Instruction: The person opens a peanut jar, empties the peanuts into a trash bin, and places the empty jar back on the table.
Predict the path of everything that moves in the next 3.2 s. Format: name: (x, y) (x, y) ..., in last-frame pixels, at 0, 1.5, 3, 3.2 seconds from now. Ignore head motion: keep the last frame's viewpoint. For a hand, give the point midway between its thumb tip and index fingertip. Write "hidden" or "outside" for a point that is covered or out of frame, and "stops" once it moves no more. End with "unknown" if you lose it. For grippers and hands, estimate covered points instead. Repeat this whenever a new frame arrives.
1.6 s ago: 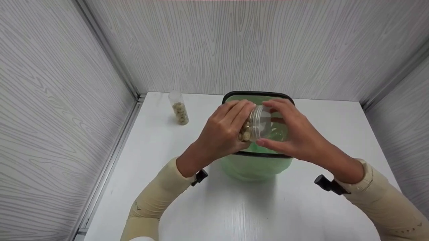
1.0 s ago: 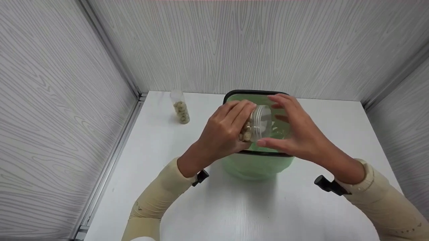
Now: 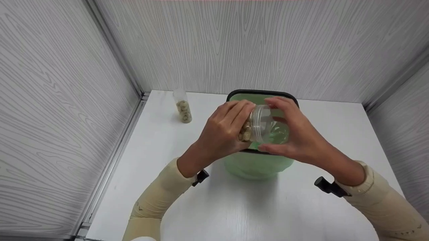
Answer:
clear plastic jar lid: (263, 123) (265, 122) (272, 123) (275, 123)

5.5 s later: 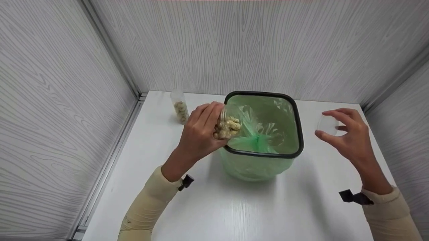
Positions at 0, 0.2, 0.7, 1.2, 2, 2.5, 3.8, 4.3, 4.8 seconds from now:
clear plastic jar lid: (327, 127) (327, 130) (329, 138) (325, 144) (325, 153) (322, 158) (320, 162) (321, 162) (323, 165)
right hand: (318, 121) (318, 123) (319, 129) (317, 135) (317, 144) (315, 150) (310, 155) (311, 155) (315, 152)

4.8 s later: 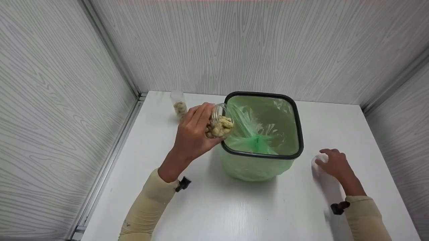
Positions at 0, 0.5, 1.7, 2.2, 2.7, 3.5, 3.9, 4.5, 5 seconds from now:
clear plastic jar: (218, 122) (218, 122) (218, 122) (218, 123) (218, 122) (218, 123) (219, 121) (223, 112) (226, 107)
peanuts in shells: (219, 127) (219, 128) (219, 128) (219, 128) (219, 128) (221, 128) (222, 126) (227, 118) (230, 113)
left hand: (218, 117) (217, 118) (217, 119) (217, 119) (217, 118) (219, 118) (221, 117) (226, 109) (227, 101)
right hand: (315, 153) (314, 146) (313, 137) (310, 135) (308, 132) (300, 133) (302, 135) stops

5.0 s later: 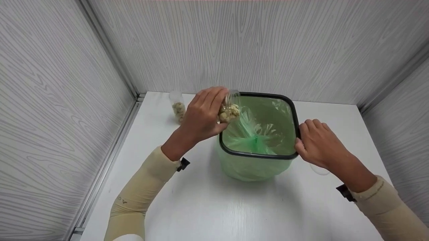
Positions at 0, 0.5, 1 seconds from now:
clear plastic jar: (225, 107) (231, 105) (235, 107)
peanuts in shells: (229, 113) (234, 110) (239, 115)
left hand: (226, 102) (231, 100) (236, 102)

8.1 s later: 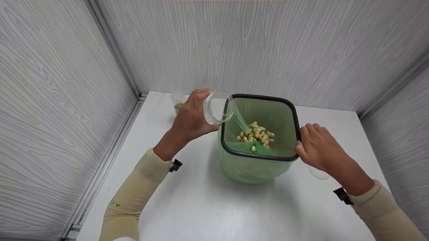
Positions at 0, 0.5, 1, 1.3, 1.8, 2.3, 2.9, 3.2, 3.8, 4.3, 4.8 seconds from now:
clear plastic jar: (214, 108) (204, 113) (202, 123) (199, 129) (197, 139) (197, 147) (196, 150) stops
left hand: (214, 105) (203, 110) (200, 121) (197, 126) (196, 135) (195, 143) (195, 146) (195, 147) (195, 148) (192, 146) (191, 144)

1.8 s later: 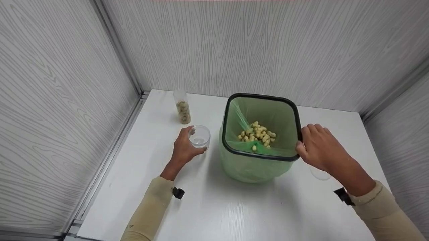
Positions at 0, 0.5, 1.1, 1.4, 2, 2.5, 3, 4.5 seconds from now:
clear plastic jar: (198, 138) (198, 146) (197, 149) stops
left hand: (197, 134) (197, 142) (196, 145) (196, 145) (196, 146) (193, 144) (192, 142) (182, 116)

